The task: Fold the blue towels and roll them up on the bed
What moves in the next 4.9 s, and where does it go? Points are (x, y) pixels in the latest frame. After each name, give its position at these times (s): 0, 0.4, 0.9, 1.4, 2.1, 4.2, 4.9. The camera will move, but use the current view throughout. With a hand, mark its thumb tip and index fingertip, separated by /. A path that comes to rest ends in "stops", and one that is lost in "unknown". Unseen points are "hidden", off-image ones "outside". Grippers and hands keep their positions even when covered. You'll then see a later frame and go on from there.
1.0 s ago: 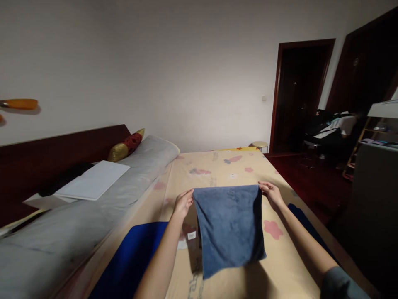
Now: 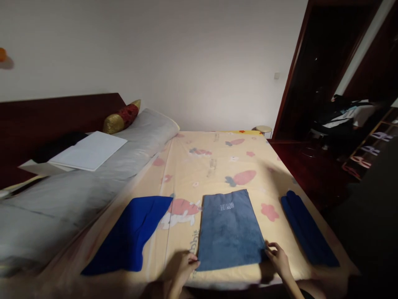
right hand: (266, 249)/(267, 248) (268, 256)/(271, 259) (233, 248)/(231, 234) (240, 248)/(240, 234) (236, 244)/(234, 232) unknown

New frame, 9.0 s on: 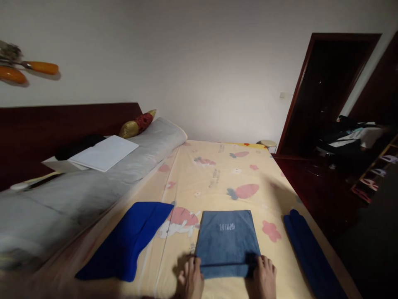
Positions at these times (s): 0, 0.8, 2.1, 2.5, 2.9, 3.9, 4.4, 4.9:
left hand: (198, 274)/(203, 260) (197, 283)/(205, 266) (213, 289)/(219, 274) (200, 284)/(204, 278) (218, 284)/(224, 271) (208, 273)/(213, 268) (204, 275)/(208, 262) (210, 272)/(212, 257)
right hand: (254, 269)/(251, 260) (259, 279)/(258, 265) (244, 296)/(236, 274) (259, 286)/(257, 280) (238, 286)/(233, 272) (250, 270)/(246, 267) (251, 278)/(246, 262) (242, 273)/(243, 256)

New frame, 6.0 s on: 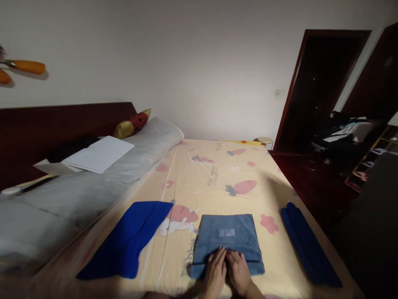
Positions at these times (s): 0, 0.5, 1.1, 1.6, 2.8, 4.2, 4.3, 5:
left hand: (217, 264)/(223, 251) (204, 264)/(206, 253) (203, 277)/(208, 264) (199, 273)/(207, 265) (221, 270)/(225, 259) (211, 246)/(210, 233) (213, 245)/(211, 232) unknown
right hand: (233, 264)/(226, 252) (253, 262)/(253, 248) (255, 275)/(252, 262) (257, 268)/(253, 265) (239, 262)/(239, 250) (247, 244)/(251, 233) (247, 244)/(250, 232) (250, 286)/(246, 266)

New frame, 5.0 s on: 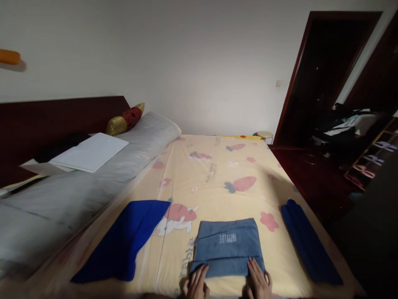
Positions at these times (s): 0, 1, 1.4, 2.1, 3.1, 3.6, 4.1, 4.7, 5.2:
right hand: (250, 284)/(246, 265) (242, 250)/(244, 239) (230, 253)/(226, 242) (228, 248)/(226, 237) (243, 240)/(242, 227) (248, 236)/(249, 225) (253, 266)/(248, 251) (244, 254)/(240, 238) (233, 267)/(228, 248)

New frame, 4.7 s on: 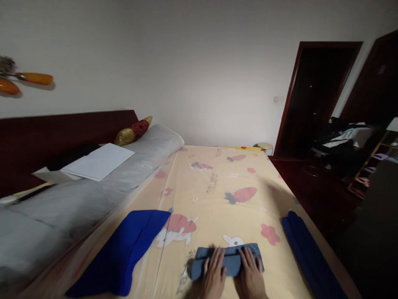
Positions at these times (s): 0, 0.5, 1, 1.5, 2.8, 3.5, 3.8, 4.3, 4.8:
gray-blue towel with white lettering: (229, 262) (228, 262) (228, 261) (226, 256) (232, 260) (260, 272) (292, 261) (289, 222) (286, 246)
left hand: (221, 269)/(223, 251) (224, 283)/(229, 261) (199, 284)/(206, 261) (216, 266)/(222, 244) (200, 278)/(208, 255) unknown
right hand: (244, 269)/(241, 251) (233, 284)/(228, 262) (256, 277)/(252, 259) (238, 262)/(233, 243) (259, 265)/(252, 252) (272, 262)/(268, 249) (291, 225)/(290, 217) (302, 239)/(298, 230) (299, 287)/(298, 279)

